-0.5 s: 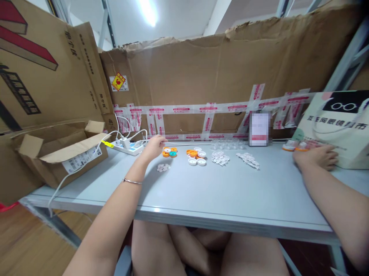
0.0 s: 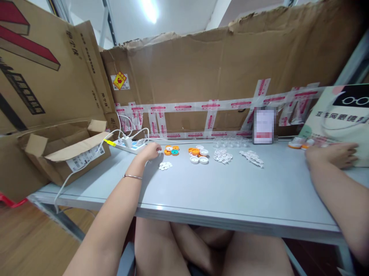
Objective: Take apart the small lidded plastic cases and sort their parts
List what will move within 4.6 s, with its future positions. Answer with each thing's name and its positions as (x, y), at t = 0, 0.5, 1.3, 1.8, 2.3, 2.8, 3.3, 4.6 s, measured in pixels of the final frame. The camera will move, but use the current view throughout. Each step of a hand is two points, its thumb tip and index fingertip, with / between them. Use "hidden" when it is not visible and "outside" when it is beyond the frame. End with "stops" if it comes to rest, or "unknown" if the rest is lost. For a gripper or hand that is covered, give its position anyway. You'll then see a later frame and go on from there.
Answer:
clear dome lid: hidden hidden (195, 163) (201, 163) (205, 158) (210, 133) (209, 138) hidden
white plastic insert: hidden hidden hidden hidden (198, 167) (198, 167) (198, 167) (204, 147)
left hand: (157, 154)/(162, 151) (156, 148)/(159, 148) (204, 182)/(193, 172) (202, 180)/(199, 172) (202, 180)/(201, 170) (200, 181)/(201, 170) (201, 181)/(199, 170) (206, 180)/(204, 164)
right hand: (314, 143)/(353, 138) (302, 133)/(329, 124) (194, 170)/(192, 157) (199, 171)/(194, 162) (200, 165)/(198, 158) (213, 135)/(211, 129) (212, 141)/(209, 139) (202, 148)/(203, 142)

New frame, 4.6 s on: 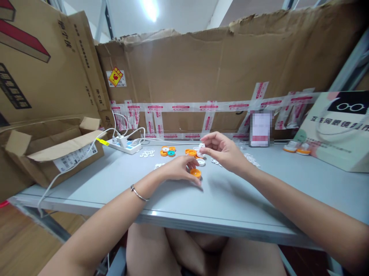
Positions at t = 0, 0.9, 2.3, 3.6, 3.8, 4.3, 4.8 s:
left hand: (202, 184)/(201, 167) (200, 151)/(200, 145) (201, 157)/(206, 154) (201, 150)/(199, 145) (201, 152)/(201, 148) (199, 154)/(201, 154) (198, 157)/(201, 157)
right hand: (200, 150)/(201, 143) (202, 149)/(200, 146) (202, 155)/(201, 154) (202, 151)/(198, 149) (201, 150)/(201, 151) (201, 151)/(197, 152) (203, 156)/(199, 160)

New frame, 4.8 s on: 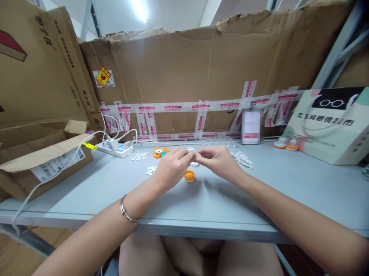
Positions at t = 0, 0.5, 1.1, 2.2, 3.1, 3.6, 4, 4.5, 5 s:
orange case ring: (189, 176) (189, 176) (189, 176) (189, 176) (189, 176) (188, 176) (189, 176) (195, 159) (194, 160)
left hand: (191, 158)/(194, 158) (191, 158)/(193, 157) (189, 159)/(192, 158) (190, 154)/(193, 148) (188, 161)/(189, 161) (191, 187)/(186, 175) (191, 186)/(186, 179) (189, 185)/(188, 178) (189, 187)/(188, 176)
right hand: (195, 157)/(191, 162) (194, 157)/(190, 159) (193, 155)/(190, 159) (208, 149)/(210, 152) (232, 155)/(238, 156) (199, 169)/(201, 164) (189, 184)/(191, 177) (194, 163)/(195, 160) (192, 167)/(195, 161)

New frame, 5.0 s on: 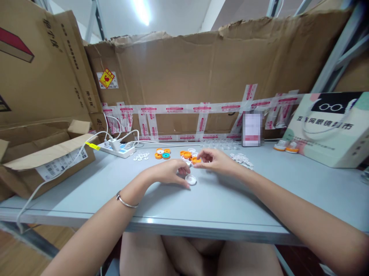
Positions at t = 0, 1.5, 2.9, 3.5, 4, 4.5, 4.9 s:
left hand: (190, 187)/(190, 176) (152, 164)/(154, 166) (194, 183)/(196, 185) (168, 161)/(169, 165) (154, 165)/(152, 168) (191, 179)/(191, 180) (192, 178)/(188, 178)
right hand: (193, 168)/(197, 162) (193, 191)/(191, 179) (194, 188)/(192, 179) stops

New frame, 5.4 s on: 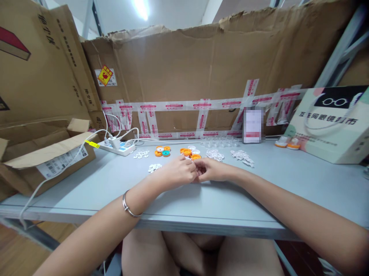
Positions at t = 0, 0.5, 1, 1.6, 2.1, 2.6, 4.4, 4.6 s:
white round base disc: (191, 178) (191, 177) (191, 177) (193, 165) (162, 149) (164, 148) stops
orange and white case base: (294, 146) (294, 146) (294, 146) (294, 146) (294, 146) hidden (267, 128) (228, 139)
clear dome lid: (295, 140) (295, 140) (295, 140) (295, 140) (295, 140) hidden (270, 120) (229, 132)
left hand: (193, 175)/(191, 175) (160, 159)/(161, 163) (135, 164)/(136, 166) (193, 168)/(196, 170) (164, 151)/(164, 152) (165, 149)/(168, 149) (139, 158)/(142, 158) (141, 157)/(143, 155)
right hand: (193, 182)/(194, 175) (193, 184)/(191, 175) (193, 183)/(191, 175) (192, 168)/(191, 166) (194, 158)/(192, 156) (258, 123)/(260, 122) (263, 123)/(278, 114) (227, 134)/(228, 126)

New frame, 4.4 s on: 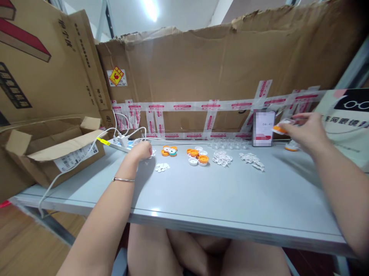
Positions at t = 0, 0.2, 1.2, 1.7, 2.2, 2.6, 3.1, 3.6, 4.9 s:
orange and white case base: (281, 130) (240, 141) (202, 173) (204, 177) (201, 178) (200, 177) (199, 176) (200, 178) (203, 178)
clear dome lid: (285, 123) (241, 133) (204, 166) (206, 170) (212, 138) (211, 142) hidden hidden hidden
white plastic insert: hidden hidden hidden hidden (200, 171) (200, 171) (201, 171) (206, 159) (205, 152)
left hand: (147, 156)/(150, 156) (149, 156)/(151, 154) (209, 186)/(201, 175) (205, 185)/(206, 177) (204, 186)/(200, 176) (204, 185)/(201, 176) (206, 186)/(202, 177) (205, 185)/(200, 177) (207, 157)/(207, 152)
right hand: (277, 126)/(294, 117) (238, 135)/(239, 127) (198, 175)/(202, 170) (203, 181)/(200, 176) (210, 143)/(209, 137) (208, 147)/(209, 141) (202, 179)/(200, 173) (204, 162)/(203, 164) (211, 152)/(206, 153)

